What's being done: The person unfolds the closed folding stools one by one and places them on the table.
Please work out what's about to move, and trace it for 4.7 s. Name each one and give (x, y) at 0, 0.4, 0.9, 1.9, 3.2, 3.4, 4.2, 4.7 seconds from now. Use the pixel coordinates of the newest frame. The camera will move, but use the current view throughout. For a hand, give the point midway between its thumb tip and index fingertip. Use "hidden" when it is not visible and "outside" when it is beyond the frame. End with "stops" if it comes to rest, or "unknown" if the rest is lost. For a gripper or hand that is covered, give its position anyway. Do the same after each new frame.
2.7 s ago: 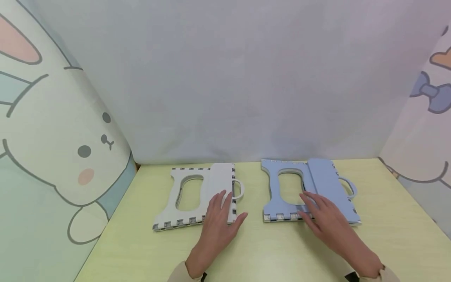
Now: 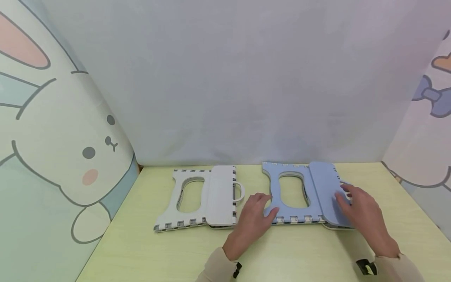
left hand: (277, 206) (280, 207) (285, 209) (297, 214) (302, 219) stops
right hand: (344, 193) (348, 193) (354, 194) (362, 194) (359, 195) stops

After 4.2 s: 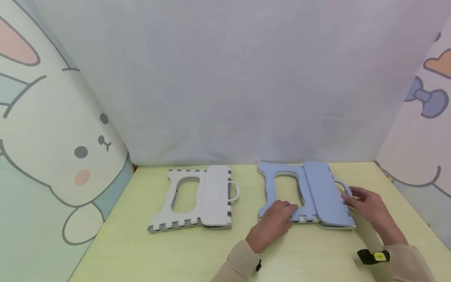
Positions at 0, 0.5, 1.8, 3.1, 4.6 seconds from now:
blue folding stool: (307, 193) (305, 194) (310, 192) (315, 191) (320, 190)
left hand: (296, 217) (295, 219) (296, 219) (302, 222) (305, 224)
right hand: (351, 193) (350, 194) (358, 187) (364, 183) (369, 179)

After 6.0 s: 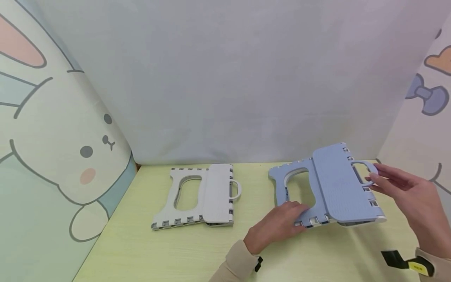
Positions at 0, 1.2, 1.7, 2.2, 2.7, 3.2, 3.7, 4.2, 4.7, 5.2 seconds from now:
blue folding stool: (325, 186) (328, 186) (330, 186) (332, 187) (332, 187) (332, 187) (334, 187) (338, 187) (341, 187) (343, 188)
right hand: (376, 174) (381, 170) (384, 170) (387, 169) (387, 169) (387, 168) (389, 168) (394, 167) stops

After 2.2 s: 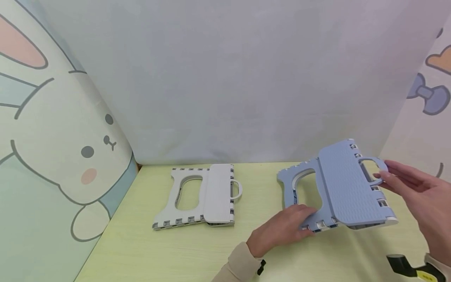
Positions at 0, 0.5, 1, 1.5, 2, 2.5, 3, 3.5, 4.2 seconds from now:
blue folding stool: (334, 186) (334, 186) (334, 186) (336, 187) (340, 187) (343, 187) (345, 187) stops

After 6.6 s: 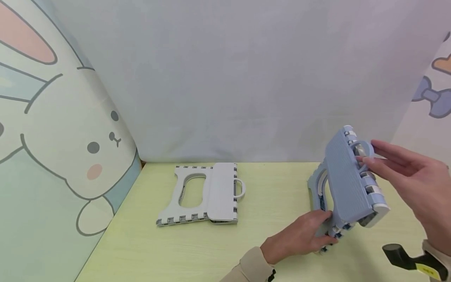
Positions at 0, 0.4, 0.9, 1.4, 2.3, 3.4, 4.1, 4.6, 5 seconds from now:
right hand: (377, 151) (372, 151) (366, 151) (364, 153) (378, 172) (369, 200) (364, 209) (355, 217) (351, 220)

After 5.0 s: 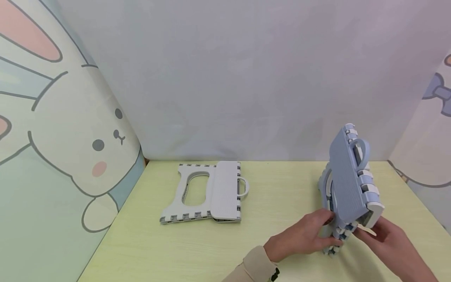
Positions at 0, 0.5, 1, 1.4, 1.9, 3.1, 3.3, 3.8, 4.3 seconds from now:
left hand: (345, 235) (345, 235) (344, 235) (346, 232) (346, 233) (342, 231) (341, 230) (340, 229) (338, 227)
right hand: (357, 221) (354, 223) (355, 225) (354, 226) (352, 225) (360, 223) (361, 222) (366, 221) (370, 220)

